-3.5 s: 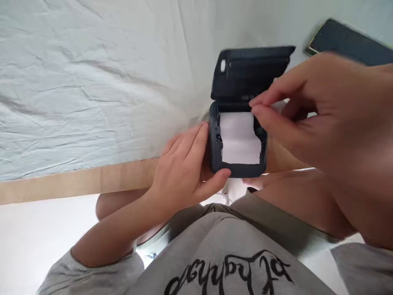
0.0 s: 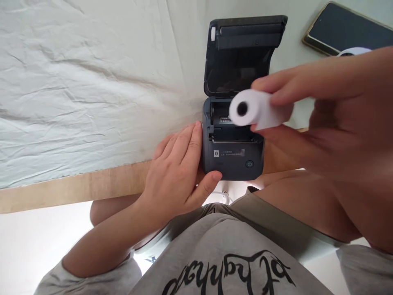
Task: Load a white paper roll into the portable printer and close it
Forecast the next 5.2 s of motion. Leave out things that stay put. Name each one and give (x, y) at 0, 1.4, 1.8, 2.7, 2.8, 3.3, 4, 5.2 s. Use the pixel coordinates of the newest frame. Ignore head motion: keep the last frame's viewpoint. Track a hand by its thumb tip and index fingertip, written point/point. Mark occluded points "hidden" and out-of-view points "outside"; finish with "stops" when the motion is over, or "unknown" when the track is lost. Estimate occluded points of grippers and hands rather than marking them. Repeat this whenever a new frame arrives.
white paper roll with narrow core: (260, 110) (236, 133) (238, 154) stops
left hand: (221, 176)/(207, 123) (221, 157)/(211, 108) (222, 157)/(210, 92) (232, 162)/(226, 124) (231, 161)/(224, 123) (241, 185)/(226, 115) (239, 183)/(228, 114) (226, 178)/(209, 119)
right hand: (263, 102)/(244, 100) (268, 113)/(273, 60) (279, 96)/(283, 66) (248, 130)/(240, 105) (248, 130)/(237, 106) (250, 122)/(234, 102) (244, 125)/(230, 105) (260, 130)/(243, 96)

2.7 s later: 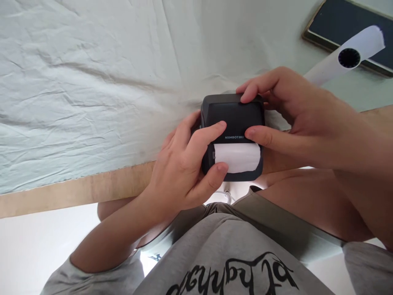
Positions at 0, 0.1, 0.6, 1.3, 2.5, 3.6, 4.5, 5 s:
white paper roll with narrow core: (237, 156) (237, 156) (237, 156) (237, 156) (237, 156) (237, 156) (235, 128) hidden
left hand: (230, 164)/(224, 125) (229, 163)/(222, 124) (240, 186)/(224, 116) (239, 183)/(226, 115) (226, 178)/(207, 120) (230, 181)/(211, 122) (232, 191)/(211, 122) (229, 218)/(210, 124)
right hand: (246, 131)/(238, 106) (246, 131)/(235, 107) (247, 123)/(232, 103) (241, 126)/(228, 106) (259, 130)/(240, 96) (249, 104)/(252, 102) (237, 127)/(216, 105) unknown

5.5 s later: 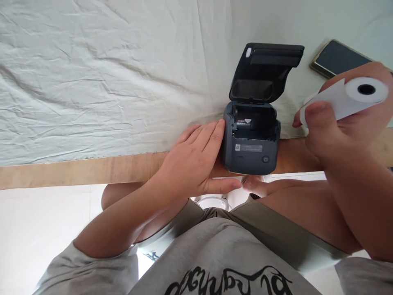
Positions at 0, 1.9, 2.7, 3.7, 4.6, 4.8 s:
white paper roll with narrow core: (344, 100) (294, 97) stops
thin white paper roll with wide core: hidden (325, 93) (322, 93) (275, 105) (255, 112) (257, 122)
left hand: (249, 195)/(228, 124) (245, 189)/(231, 121) (247, 186)/(228, 123) (241, 180)/(229, 121) (242, 183)/(231, 120) (241, 186)/(231, 120)
right hand: (298, 109)/(308, 99) (300, 104)/(308, 75) (303, 109)/(303, 80) (257, 109)/(260, 104) (268, 108)/(267, 119) (268, 113)/(267, 126)

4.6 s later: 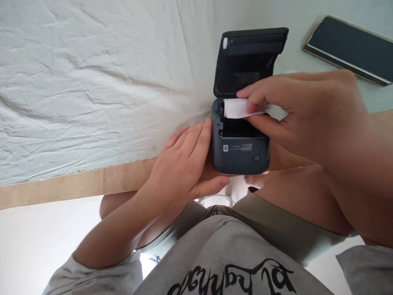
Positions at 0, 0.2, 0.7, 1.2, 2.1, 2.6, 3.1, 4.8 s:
thin white paper roll with wide core: (244, 108) (245, 119) (244, 133) (247, 148) (247, 148) (247, 148) (247, 148) (363, 50)
left hand: (233, 186)/(219, 120) (233, 189)/(219, 119) (231, 186)/(235, 150) (234, 191)/(236, 143) (241, 172)/(220, 118) (235, 174)/(222, 124) (235, 175)/(222, 121) (216, 174)/(220, 119)
right hand: (256, 103)/(256, 115) (255, 109)/(256, 123) (268, 126)/(255, 98) (292, 95)/(315, 135) (252, 115)/(285, 145) (266, 119)/(276, 135) (259, 138)/(262, 131) (303, 69)/(337, 57)

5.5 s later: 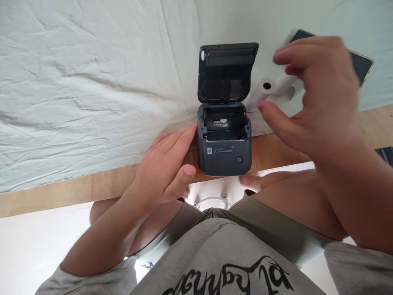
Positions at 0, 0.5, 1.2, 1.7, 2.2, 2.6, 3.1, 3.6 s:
white paper roll with narrow core: (260, 93) (259, 98) (235, 110) (227, 110) (223, 131) (228, 151) stops
left hand: (195, 174)/(205, 125) (194, 174)/(207, 125) (199, 173)/(208, 124) (200, 179)/(208, 127) (205, 186)/(219, 141) (204, 187)/(220, 152) (206, 177)/(214, 129) (217, 177)/(206, 125)
right hand: (263, 103)/(262, 64) (250, 112)/(241, 87) (239, 113)/(231, 111) (230, 113)/(225, 115) (233, 133)/(238, 139) (275, 98)/(272, 97) (227, 130)/(213, 108) (242, 123)/(223, 102)

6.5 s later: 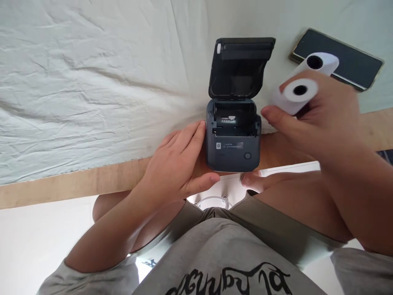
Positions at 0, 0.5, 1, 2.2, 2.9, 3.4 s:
white paper roll with narrow core: (294, 96) (269, 96) stops
thin white paper roll with wide core: (313, 66) (313, 66) (304, 74) hidden (232, 118) (237, 129)
left hand: (225, 186)/(208, 124) (223, 185)/(209, 124) (224, 185)/(210, 123) (222, 188)/(211, 122) (225, 189)/(214, 119) (224, 192)/(228, 151)
right hand: (256, 113)/(274, 105) (258, 116)/(264, 86) (278, 92)/(298, 49) unknown

